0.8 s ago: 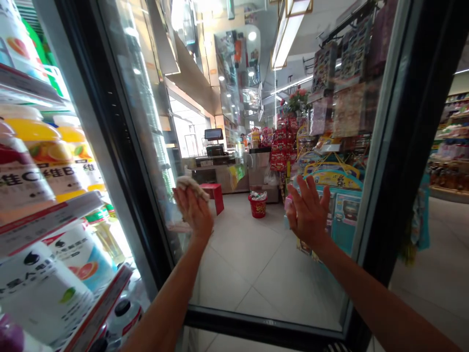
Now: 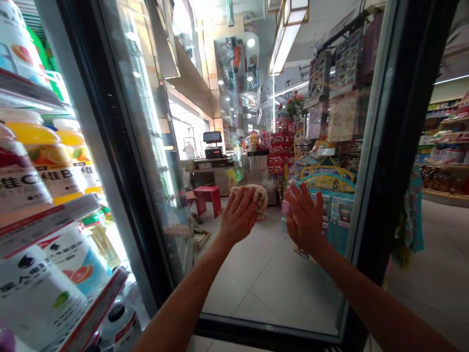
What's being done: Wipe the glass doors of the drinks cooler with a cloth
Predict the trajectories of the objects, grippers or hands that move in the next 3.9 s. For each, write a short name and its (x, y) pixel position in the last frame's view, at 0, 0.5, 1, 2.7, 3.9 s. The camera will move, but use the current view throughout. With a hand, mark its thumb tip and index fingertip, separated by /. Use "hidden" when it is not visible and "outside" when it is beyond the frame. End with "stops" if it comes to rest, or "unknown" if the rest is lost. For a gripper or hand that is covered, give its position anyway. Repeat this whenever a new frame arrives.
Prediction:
beige cleaning cloth: (252, 198) (292, 225) (258, 219) hidden (200, 151)
left hand: (248, 211)/(252, 194) (301, 236)/(311, 221) (263, 237)/(266, 224) unknown
right hand: (289, 213)/(284, 193) (314, 213)/(317, 191) (309, 231)/(310, 211) (304, 231)/(303, 214) (297, 177)/(297, 154)

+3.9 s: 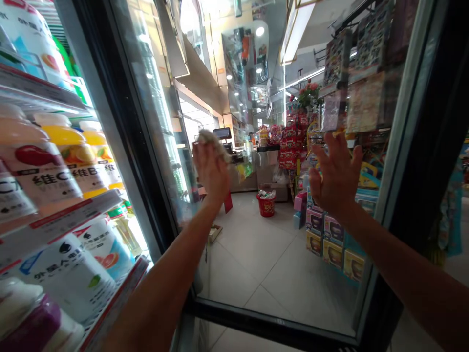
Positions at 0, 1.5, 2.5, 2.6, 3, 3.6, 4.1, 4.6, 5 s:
beige cleaning cloth: (211, 146) (179, 130) (275, 149) (213, 139) (294, 164) (274, 180) (237, 180) (214, 190) (197, 192)
black-framed glass cooler door: (265, 158) (266, 151) (258, 149) (259, 148) (258, 149) (257, 149) (258, 152) (265, 151) (266, 148)
left hand: (220, 159)/(211, 145) (197, 134)/(187, 124) (264, 162)/(271, 145) (221, 151)/(215, 136) (280, 176)/(290, 159) (266, 192)/(272, 175) (240, 195)/(237, 181) (227, 199)/(217, 186) (213, 201)/(203, 188)

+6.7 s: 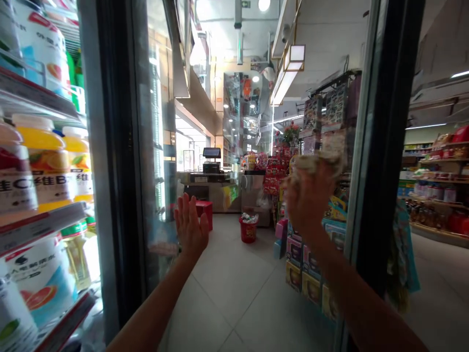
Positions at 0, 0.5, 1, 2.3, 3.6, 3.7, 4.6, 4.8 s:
beige cleaning cloth: (317, 167) (348, 166) (354, 179) (258, 229) (246, 166) (239, 161) (151, 210) (154, 186)
black-framed glass cooler door: (251, 174) (252, 176) (253, 180) (254, 177) (257, 173) stops
left hand: (204, 216)/(194, 198) (204, 217)/(194, 199) (205, 217)/(195, 199) (205, 220)/(195, 202) (172, 226)/(164, 210) (166, 228)/(158, 212) (121, 227)/(121, 214) (120, 221)/(119, 207)
right hand: (287, 191)/(294, 173) (312, 187)/(317, 167) (313, 205)/(316, 185) (264, 249)/(251, 237) (239, 200)/(229, 184) (231, 194)/(223, 177) (155, 229)/(145, 218) (155, 212)/(147, 201)

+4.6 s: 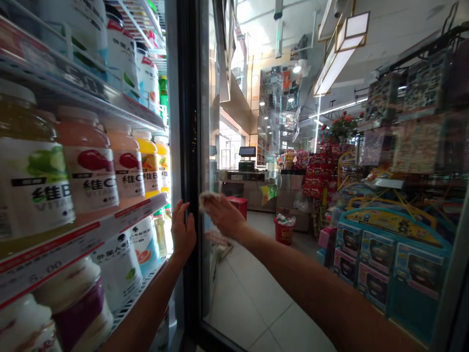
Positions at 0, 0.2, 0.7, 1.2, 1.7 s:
beige cleaning cloth: (210, 202) (213, 183) (266, 118) (343, 91) (440, 54)
black-framed glass cooler door: (311, 176) (316, 175) (322, 174) (311, 165) (303, 163)
left hand: (191, 215)/(190, 204) (191, 210)/(189, 198) (221, 190)/(218, 177) (260, 179)/(252, 162) (266, 180)/(255, 162)
right hand: (214, 219)/(206, 209) (214, 205)/(208, 195) (257, 148)/(252, 134) (318, 134)/(313, 111) (386, 113)/(385, 85)

